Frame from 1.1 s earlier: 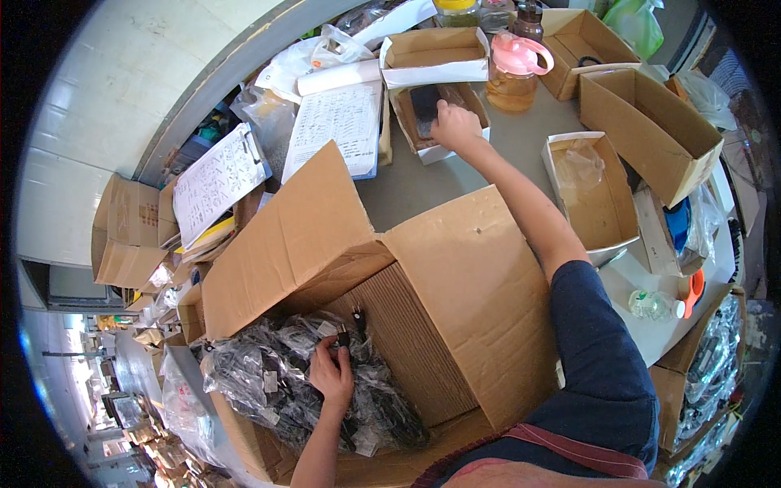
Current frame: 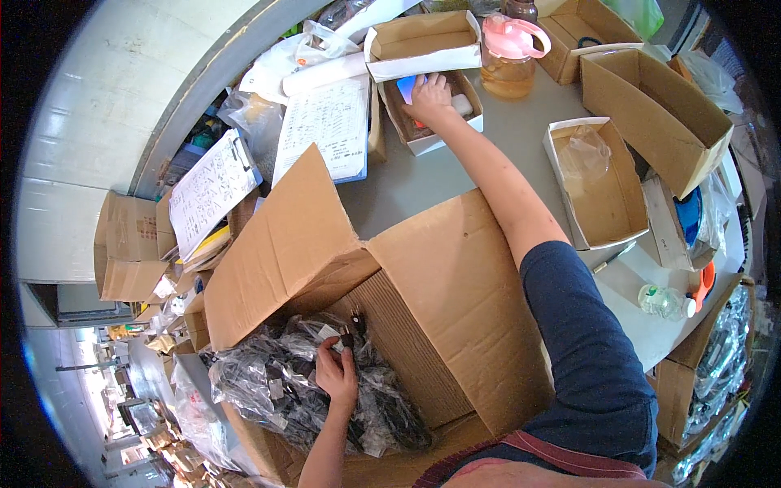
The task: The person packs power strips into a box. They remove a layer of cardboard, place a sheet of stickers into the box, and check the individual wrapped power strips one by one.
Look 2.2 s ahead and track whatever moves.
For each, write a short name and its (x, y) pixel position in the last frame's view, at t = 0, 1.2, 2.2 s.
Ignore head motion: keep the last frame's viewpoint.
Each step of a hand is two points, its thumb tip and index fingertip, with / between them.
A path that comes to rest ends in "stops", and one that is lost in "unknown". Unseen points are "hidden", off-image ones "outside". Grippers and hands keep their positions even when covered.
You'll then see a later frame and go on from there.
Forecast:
right hand: (403, 109)/(425, 75) (416, 121)/(430, 77) (422, 84)/(409, 85)

